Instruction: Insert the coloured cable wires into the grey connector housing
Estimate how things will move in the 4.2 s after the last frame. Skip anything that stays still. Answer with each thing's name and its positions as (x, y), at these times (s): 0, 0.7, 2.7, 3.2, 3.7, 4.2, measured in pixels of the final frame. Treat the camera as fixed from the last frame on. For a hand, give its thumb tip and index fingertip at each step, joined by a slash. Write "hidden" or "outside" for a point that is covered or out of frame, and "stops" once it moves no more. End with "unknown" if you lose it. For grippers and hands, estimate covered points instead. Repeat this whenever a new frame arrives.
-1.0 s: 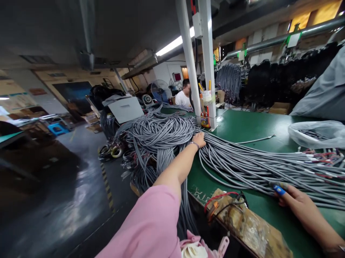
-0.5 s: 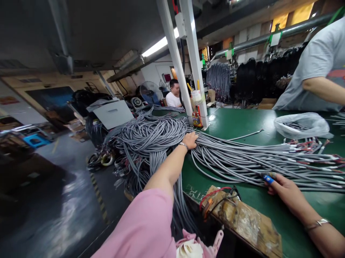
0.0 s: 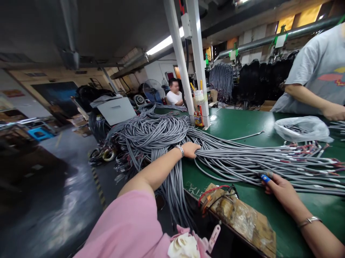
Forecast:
bunch of grey cables with coloured wire ends: (221, 153) (231, 184) (174, 249) outside outside outside
left hand: (195, 156)/(198, 152) (208, 190)/(210, 184) outside outside outside outside
right hand: (262, 178)/(260, 175) (263, 179)/(262, 178) (257, 203)/(258, 197) outside outside outside

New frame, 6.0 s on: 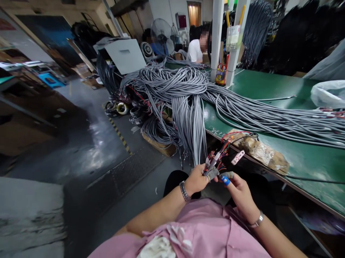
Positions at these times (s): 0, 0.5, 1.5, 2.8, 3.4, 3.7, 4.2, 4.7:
right hand: (223, 179)/(221, 180) (224, 175)/(221, 176) (221, 170)/(220, 170) (230, 172)/(226, 173) (229, 173)/(227, 173) (226, 171)/(226, 174) (225, 172)/(226, 176) (241, 165)/(237, 167)

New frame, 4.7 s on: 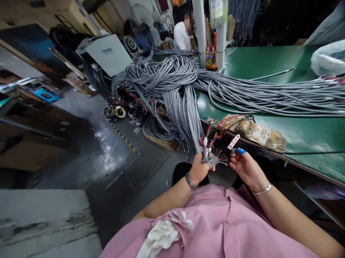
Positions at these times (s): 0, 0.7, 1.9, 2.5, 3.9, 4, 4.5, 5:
bunch of grey cables with coloured wire ends: (206, 152) (205, 144) (214, 143) (211, 144) (213, 148) (212, 149) (207, 150) (211, 149)
left hand: (218, 158)/(215, 167) (221, 158)/(215, 163) (231, 156)/(220, 163) (228, 154)/(221, 163) (230, 156)/(225, 167) (229, 155)/(224, 167) (226, 154)/(223, 167) (228, 152)/(226, 165)
right hand: (238, 148)/(234, 151) (241, 139)/(230, 145) (246, 136)/(230, 141) (241, 138)/(231, 140) (239, 138)/(230, 141) (241, 138)/(231, 140) (241, 138)/(232, 140) (239, 140)/(229, 141)

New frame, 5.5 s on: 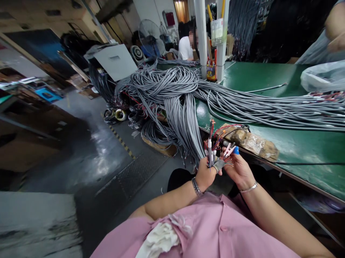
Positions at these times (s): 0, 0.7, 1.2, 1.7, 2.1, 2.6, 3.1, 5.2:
bunch of grey cables with coloured wire ends: (211, 155) (206, 157) (202, 158) (203, 156) (202, 160) (214, 162) (208, 158) (208, 161)
left hand: (225, 160)/(221, 173) (223, 161)/(219, 174) (219, 161)/(219, 174) (220, 160)/(218, 171) (220, 162)/(216, 174) (224, 172)/(220, 177) (221, 164)/(220, 173) (223, 168)/(220, 175)
right hand: (233, 148)/(225, 149) (239, 147)/(229, 149) (236, 148)/(231, 152) (234, 146)/(227, 146) (236, 148)/(225, 156) (221, 163)/(217, 164) (225, 165)/(224, 165) (228, 154)/(226, 157)

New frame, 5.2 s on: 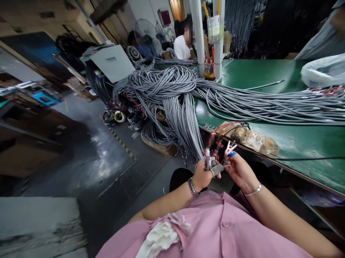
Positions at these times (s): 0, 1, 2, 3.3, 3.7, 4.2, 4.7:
bunch of grey cables with coloured wire ends: (209, 159) (211, 153) (205, 152) (203, 155) (207, 158) (201, 163) (217, 165)
left hand: (224, 166)/(221, 173) (228, 160)/(225, 171) (223, 159)/(223, 169) (222, 158)/(223, 169) (224, 159)/(223, 171) (221, 161)/(218, 174) (228, 173)/(224, 175)
right hand: (229, 152)/(227, 155) (237, 141)/(227, 145) (238, 145)/(231, 150) (238, 144)/(228, 149) (237, 143)/(229, 145) (240, 148)/(226, 152) (221, 162)/(220, 164)

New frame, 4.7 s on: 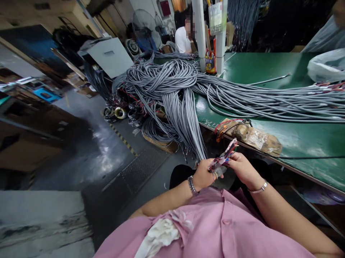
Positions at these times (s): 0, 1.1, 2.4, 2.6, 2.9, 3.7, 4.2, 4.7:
bunch of grey cables with coloured wire ends: (217, 163) (201, 153) (200, 153) (196, 151) (198, 151) (198, 150) (197, 151) (205, 151)
left hand: (228, 171)/(224, 173) (217, 156)/(219, 166) (217, 157)/(218, 166) (212, 153)/(216, 163) (215, 155)/(216, 165) (214, 154)/(215, 164) (215, 157)/(214, 166) (224, 155)/(224, 166)
right hand: (221, 160)/(220, 162) (224, 159)/(225, 161) (220, 162)/(222, 163) (224, 160)/(226, 162) (223, 161)/(223, 157) (227, 162)/(220, 169) (233, 152)/(233, 157) (240, 143)/(233, 150)

